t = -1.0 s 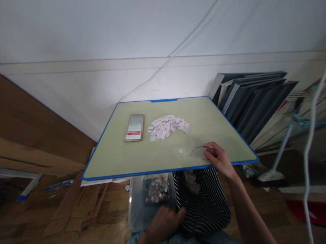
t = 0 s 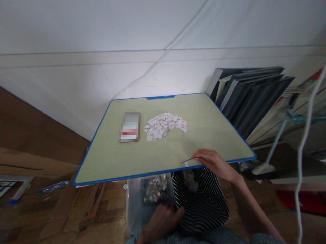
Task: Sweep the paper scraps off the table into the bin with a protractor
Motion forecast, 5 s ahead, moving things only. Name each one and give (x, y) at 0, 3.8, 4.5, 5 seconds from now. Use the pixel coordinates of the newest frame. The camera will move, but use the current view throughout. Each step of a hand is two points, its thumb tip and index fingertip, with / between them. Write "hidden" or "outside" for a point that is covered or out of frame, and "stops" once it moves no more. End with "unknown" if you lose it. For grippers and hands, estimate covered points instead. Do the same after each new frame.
clear plastic protractor: (191, 160) (189, 135) (192, 151) (193, 151)
white paper scraps: hidden (182, 146) (189, 164) (190, 164)
right hand: (195, 158)/(191, 160) (193, 135)/(192, 135) (192, 146)/(193, 147) (192, 148)/(193, 148)

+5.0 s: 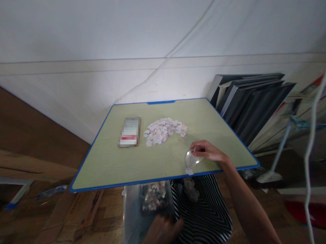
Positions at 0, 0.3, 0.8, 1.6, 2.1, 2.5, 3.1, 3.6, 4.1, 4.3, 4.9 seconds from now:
clear plastic protractor: (193, 158) (193, 160) (193, 161) (195, 164) (191, 138) (187, 140) (191, 136) (188, 147) (190, 140) (187, 149) (187, 143)
pinkish paper scraps: (180, 140) (180, 140) (180, 140) (180, 140) (180, 140) (178, 144) (178, 145) (177, 146) (174, 150) stops
right hand: (192, 154)/(193, 155) (193, 155)/(193, 155) (193, 156)/(193, 157) (195, 163)/(194, 162) (195, 138)/(197, 139) (191, 142)/(192, 143) (194, 139)/(195, 140) (192, 144)/(198, 150) (193, 143)/(198, 148) (191, 147)/(198, 151) (191, 143)/(196, 148)

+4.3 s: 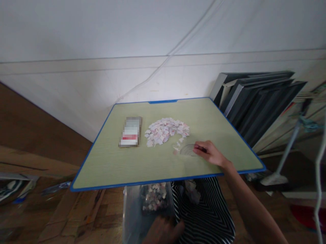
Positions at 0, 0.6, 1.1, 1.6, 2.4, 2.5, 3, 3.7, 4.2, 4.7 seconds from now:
clear plastic protractor: (189, 150) (189, 144) (192, 145) (193, 144) (187, 149) (187, 149) (189, 149) (189, 147) (192, 147) (193, 145)

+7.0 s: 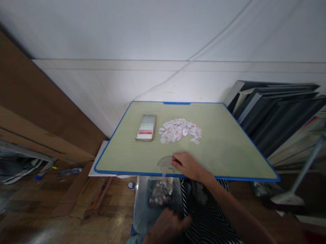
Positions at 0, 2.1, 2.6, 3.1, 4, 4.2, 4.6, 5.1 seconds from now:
clear plastic protractor: (167, 163) (206, 135) (206, 137) (203, 155) (214, 160) (214, 168) (216, 177) (206, 143)
cluster of white paper scraps: (195, 141) (195, 141) (195, 141) (206, 156) (214, 164) (214, 168) (214, 178) hidden
right hand: (171, 161)/(174, 165) (209, 137)/(211, 142) (210, 139)/(212, 144) (207, 153)/(209, 157) (223, 162)/(220, 165) (223, 169)/(220, 171) (224, 178)/(223, 182) (211, 145)/(210, 149)

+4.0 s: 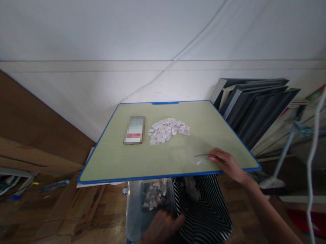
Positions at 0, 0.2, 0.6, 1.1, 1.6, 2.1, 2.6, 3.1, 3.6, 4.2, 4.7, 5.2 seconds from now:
clear plastic protractor: (203, 157) (203, 164) (206, 174) (195, 140) (193, 132) (195, 141) (198, 140) (196, 142) (198, 142) (198, 143) (198, 150) (196, 145)
cluster of white paper scraps: (199, 163) (199, 166) (199, 177) hidden hidden hidden hidden hidden hidden hidden hidden hidden
red and white paper scrap: hidden hidden hidden hidden (187, 133) (185, 141) (185, 141) (184, 143) (187, 145) (187, 145) (191, 155) hidden
right hand: (211, 158)/(209, 161) (211, 165)/(209, 167) (213, 173)/(212, 177) (199, 142)/(199, 146) (197, 135)/(197, 138) (199, 142)/(199, 145) (201, 141)/(202, 146) (200, 142)/(202, 146) (202, 142)/(205, 147) (202, 144)/(205, 149) (203, 150)/(207, 155) unknown

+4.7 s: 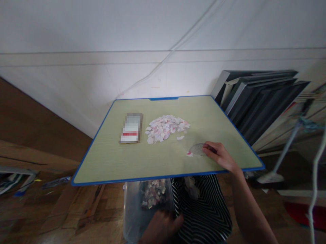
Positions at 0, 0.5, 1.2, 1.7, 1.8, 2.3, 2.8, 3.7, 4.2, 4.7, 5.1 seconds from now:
clear plastic protractor: (198, 149) (195, 144) (192, 137) (193, 140) (193, 135) (190, 134) (190, 137) (186, 147) (183, 146) (182, 149) (195, 152)
tiny white paper scrap: hidden hidden hidden hidden hidden hidden (176, 144) (172, 147) (172, 147) (172, 147) (182, 151)

